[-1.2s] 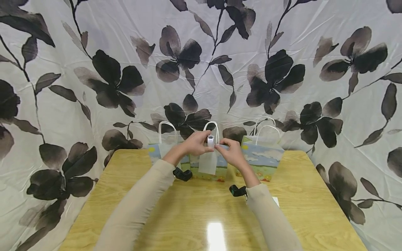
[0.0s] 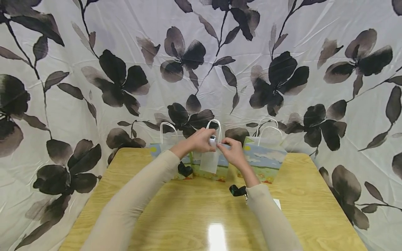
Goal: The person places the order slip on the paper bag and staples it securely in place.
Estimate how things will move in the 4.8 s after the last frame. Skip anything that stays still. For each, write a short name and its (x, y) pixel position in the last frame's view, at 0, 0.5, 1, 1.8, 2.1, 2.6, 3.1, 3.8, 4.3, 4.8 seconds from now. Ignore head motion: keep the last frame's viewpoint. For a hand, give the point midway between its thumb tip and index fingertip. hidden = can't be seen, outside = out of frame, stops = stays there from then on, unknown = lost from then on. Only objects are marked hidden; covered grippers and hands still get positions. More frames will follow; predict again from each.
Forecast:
small white stapler: (212, 142) (213, 142) (214, 141) (209, 135) (202, 139) (190, 154) (175, 176) (161, 195) (159, 201) (156, 198)
left hand: (210, 145) (210, 145) (210, 145) (208, 138) (201, 144) (191, 158) (177, 173) (162, 189) (161, 196) (157, 193)
right hand: (212, 145) (212, 145) (212, 146) (212, 145) (212, 145) (216, 141) (229, 154) (256, 178) (272, 186) (270, 193)

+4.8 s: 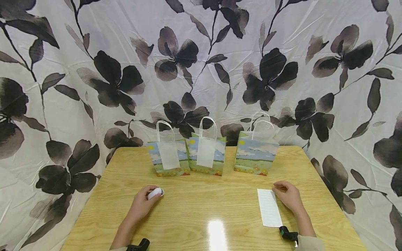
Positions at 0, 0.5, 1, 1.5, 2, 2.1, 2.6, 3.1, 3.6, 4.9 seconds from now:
white order slip: (269, 208) (269, 208) (269, 207) (268, 205) (259, 196) (259, 191) (268, 166) (266, 158) (264, 158) (256, 167)
landscape-print paper bag: (256, 154) (256, 154) (256, 154) (256, 154) (256, 154) (256, 154) (256, 154) (256, 154) (256, 155) (254, 168)
left hand: (156, 189) (156, 190) (154, 189) (158, 182) (186, 179) (192, 176) (217, 158) (240, 139) (243, 133) (245, 149)
right hand: (265, 185) (264, 189) (263, 191) (260, 187) (258, 181) (258, 177) (267, 156) (266, 151) (264, 149) (258, 151)

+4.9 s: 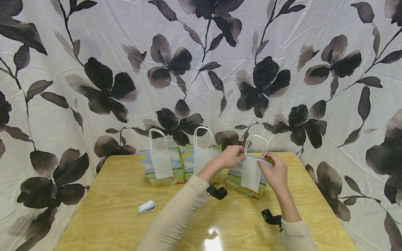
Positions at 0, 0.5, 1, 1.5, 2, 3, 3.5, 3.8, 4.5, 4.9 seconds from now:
small white stapler: (146, 207) (146, 207) (146, 207) (146, 207) (146, 207) (146, 207) (146, 206) (146, 206) (148, 202) (165, 202)
left hand: (239, 155) (240, 160) (240, 159) (240, 159) (229, 173) (140, 200) (143, 202) (144, 203) (147, 199) (162, 196)
right hand: (253, 158) (252, 162) (251, 163) stops

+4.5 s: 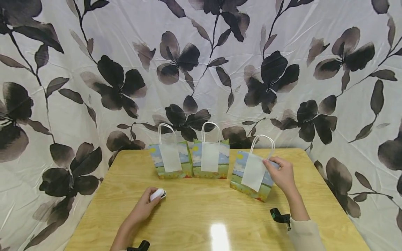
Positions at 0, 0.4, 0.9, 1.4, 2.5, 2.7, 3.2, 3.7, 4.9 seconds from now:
small white stapler: (158, 195) (174, 195) (192, 179) (211, 160) (258, 155) (259, 157) (262, 154) (262, 157) (262, 160)
left hand: (156, 192) (171, 189) (193, 177) (211, 161) (255, 156) (256, 158) (257, 158) (257, 159) (257, 163)

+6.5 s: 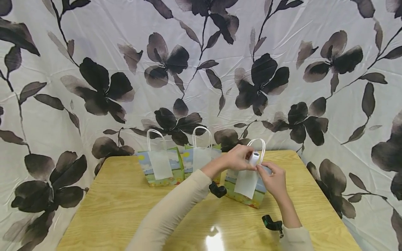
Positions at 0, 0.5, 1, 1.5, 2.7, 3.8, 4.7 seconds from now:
small white stapler: (254, 158) (243, 153) (213, 176) (193, 193) (146, 200) (139, 198) (139, 199)
white order slip: (246, 183) (249, 176) (248, 167) stops
landscape-print paper bag: (246, 183) (249, 179) (248, 171) (247, 168) stops
left hand: (250, 163) (244, 152) (213, 174) (192, 193) (147, 196) (141, 195) (139, 195)
right hand: (251, 165) (253, 162) (250, 157) (250, 153) (266, 167) (253, 185) (255, 188)

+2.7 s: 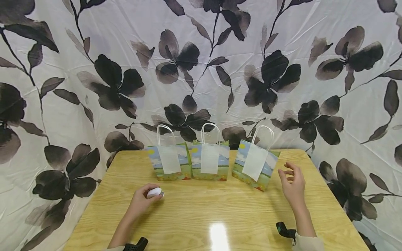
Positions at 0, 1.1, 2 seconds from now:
right hand: (275, 165) (260, 183) (263, 186)

